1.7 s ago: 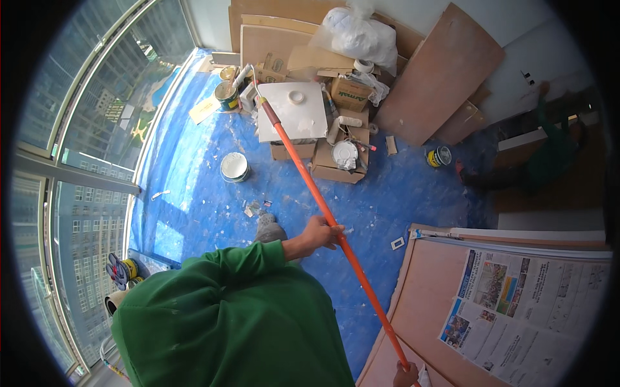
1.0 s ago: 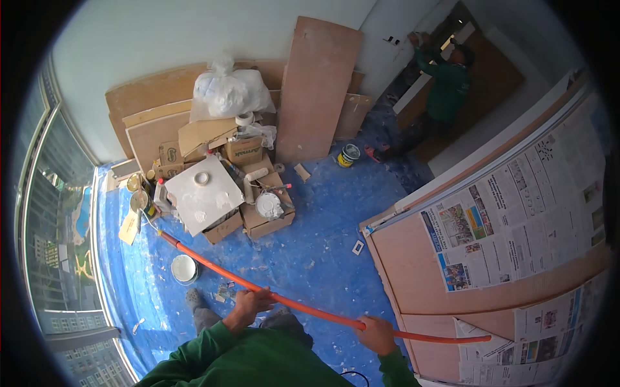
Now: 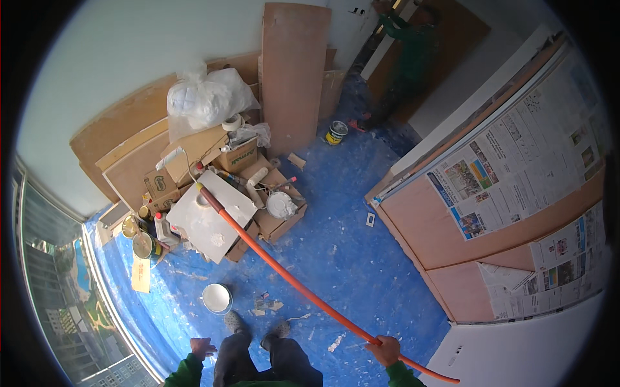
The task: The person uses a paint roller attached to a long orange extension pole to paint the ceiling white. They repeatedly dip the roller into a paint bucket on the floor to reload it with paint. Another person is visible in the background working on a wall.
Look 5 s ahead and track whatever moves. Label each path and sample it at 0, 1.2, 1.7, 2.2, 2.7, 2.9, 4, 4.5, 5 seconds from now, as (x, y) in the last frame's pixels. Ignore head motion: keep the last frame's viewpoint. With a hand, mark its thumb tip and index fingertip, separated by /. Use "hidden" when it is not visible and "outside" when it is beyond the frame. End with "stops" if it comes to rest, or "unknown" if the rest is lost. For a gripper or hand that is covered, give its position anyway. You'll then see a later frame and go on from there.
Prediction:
paint roller on orange extension pole: (291, 281) (346, 254) (334, 276) (344, 291) (334, 333) (334, 339) (361, 348) (358, 348) (354, 347)
open bucket of white paint: (217, 298) (217, 298) (228, 289) (271, 264) (281, 260) stops
left hand: (209, 337)/(212, 342) (212, 313)/(214, 315) (232, 292)/(228, 290) (265, 270)/(266, 269) (258, 286)/(253, 287) (230, 313)/(227, 317) (202, 386)/outside outside outside
right hand: (366, 347)/(373, 345) (365, 353)/(369, 355) (357, 364)/(361, 367) (371, 379)/(377, 382) outside outside (362, 354)/(362, 346) (361, 355)/(360, 348) (366, 362)/(365, 356)

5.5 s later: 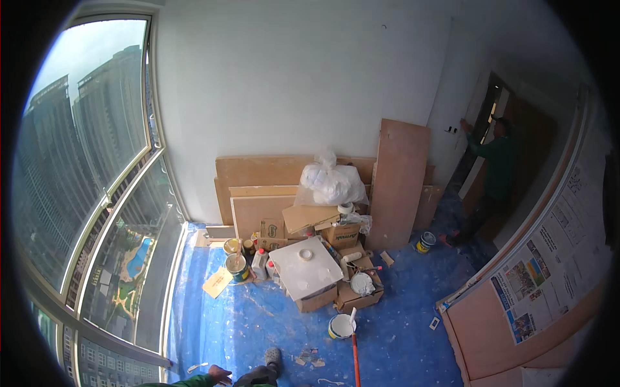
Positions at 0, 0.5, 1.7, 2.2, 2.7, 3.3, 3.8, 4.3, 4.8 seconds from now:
paint roller on orange extension pole: (356, 368) (389, 292) (354, 67) (369, 63) (361, 72) (341, 66) (342, 64) (358, 71) (374, 72)
left hand: (233, 371)/(232, 375) (292, 331)/(291, 333) (352, 63)/(359, 66) (371, 40)/(374, 45) (367, 33)/(364, 34) (347, 40)/(343, 42) (345, 40)/(342, 42) (366, 64)/(362, 64) (388, 95)/(383, 88)
right hand: outside (376, 385)/(376, 386) (332, 275)/(332, 281) (356, 255)/(353, 263) (354, 227)/(355, 233) (345, 174)/(344, 188) (342, 169)/(343, 173) (353, 205)/(356, 203) (359, 242)/(362, 242)

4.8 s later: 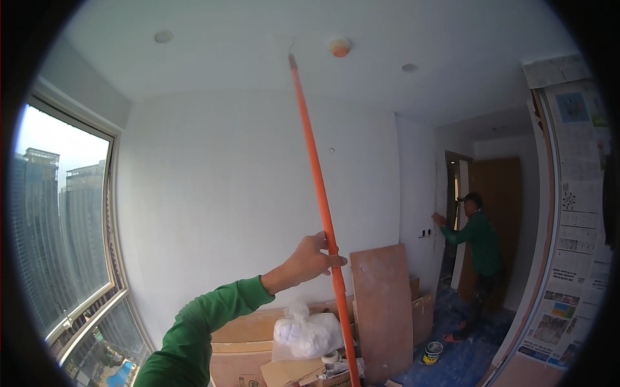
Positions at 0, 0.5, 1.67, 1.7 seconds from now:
paint roller on orange extension pole: (327, 224) (339, 227) (309, 225) (307, 224)
left hand: (343, 260)/(337, 250) (352, 259)/(350, 259) (308, 198)/(304, 200) (307, 197)/(303, 199)
right hand: outside outside (330, 346)/(331, 353) (328, 344)/(329, 351)

